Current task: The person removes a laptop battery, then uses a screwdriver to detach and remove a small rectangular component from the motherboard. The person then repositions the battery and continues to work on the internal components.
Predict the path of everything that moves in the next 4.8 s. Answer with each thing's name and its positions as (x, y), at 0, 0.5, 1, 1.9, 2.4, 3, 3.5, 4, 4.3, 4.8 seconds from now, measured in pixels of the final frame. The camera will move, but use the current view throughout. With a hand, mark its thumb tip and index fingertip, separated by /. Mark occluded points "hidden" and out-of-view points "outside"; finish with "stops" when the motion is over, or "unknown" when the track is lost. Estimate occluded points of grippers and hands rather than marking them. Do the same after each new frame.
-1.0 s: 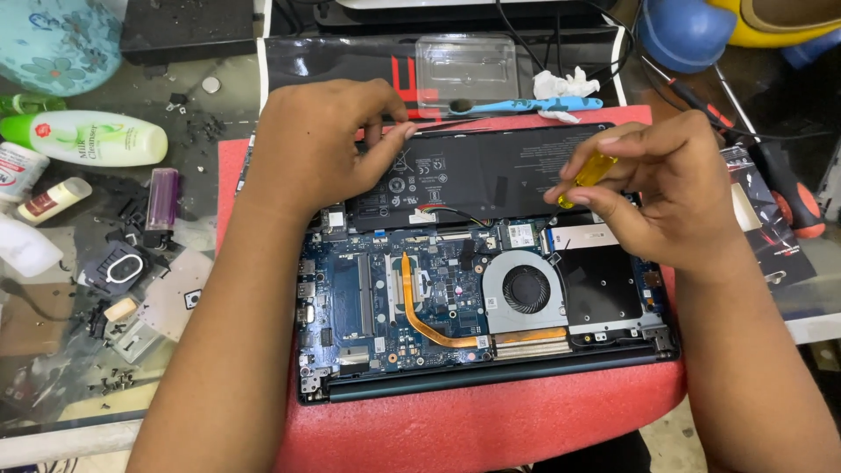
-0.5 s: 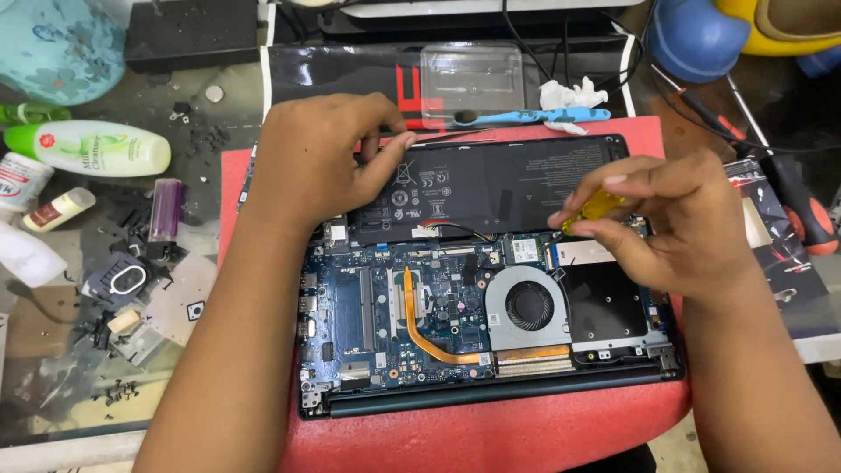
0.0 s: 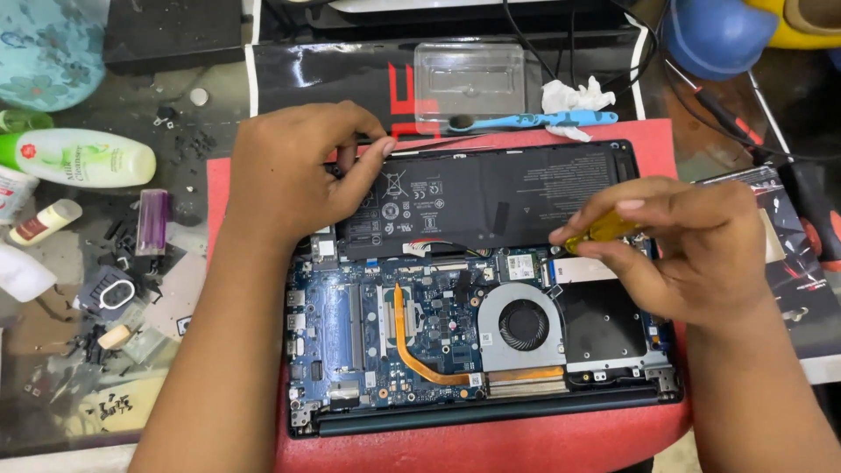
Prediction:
yellow-handled screwdriver: (594, 233) (594, 234) (594, 232) (590, 238) (585, 239) (568, 245) (569, 244) (576, 253) (578, 233) (576, 250)
left hand: (384, 136)/(378, 142) (387, 139)/(379, 144) (388, 138)/(377, 143) (388, 140)/(375, 146) (387, 141)/(375, 146) (384, 142)/(374, 145) (386, 142)/(375, 146) (413, 168)/(420, 162) (464, 286)/(522, 256) (481, 300)/(538, 261)
right hand: (590, 251)/(622, 210) (590, 256)/(618, 216) (588, 259)/(614, 215) (586, 262)/(616, 217) (572, 283)/(625, 224) (578, 244)/(583, 233) (570, 247)/(575, 214) (588, 251)/(562, 211) (579, 220)/(576, 188) (565, 241)/(591, 230)

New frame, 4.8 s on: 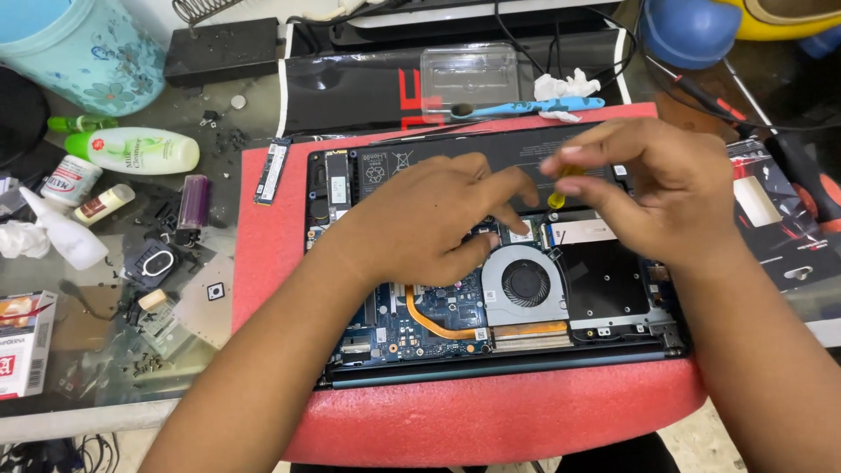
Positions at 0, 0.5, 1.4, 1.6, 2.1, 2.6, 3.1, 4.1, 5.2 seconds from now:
yellow-handled screwdriver: (564, 188) (565, 187) (549, 208) (559, 195) (559, 206) (555, 209) (563, 209) (583, 201) (562, 214)
left hand: (481, 245)/(531, 205) (476, 248)/(520, 220) (476, 246)/(510, 219) (476, 243)/(510, 217) (479, 245)/(508, 221) (479, 244)/(509, 220) (486, 245)/(508, 225) (493, 250)/(513, 222) (470, 225)/(507, 218)
right hand: (553, 183)/(575, 166) (552, 183)/(594, 161) (611, 185)/(570, 201) (612, 193)/(572, 180) (621, 193)/(580, 191) (584, 211)/(610, 196) (638, 188)/(605, 205) (550, 221)/(590, 210) (544, 241)/(566, 221)

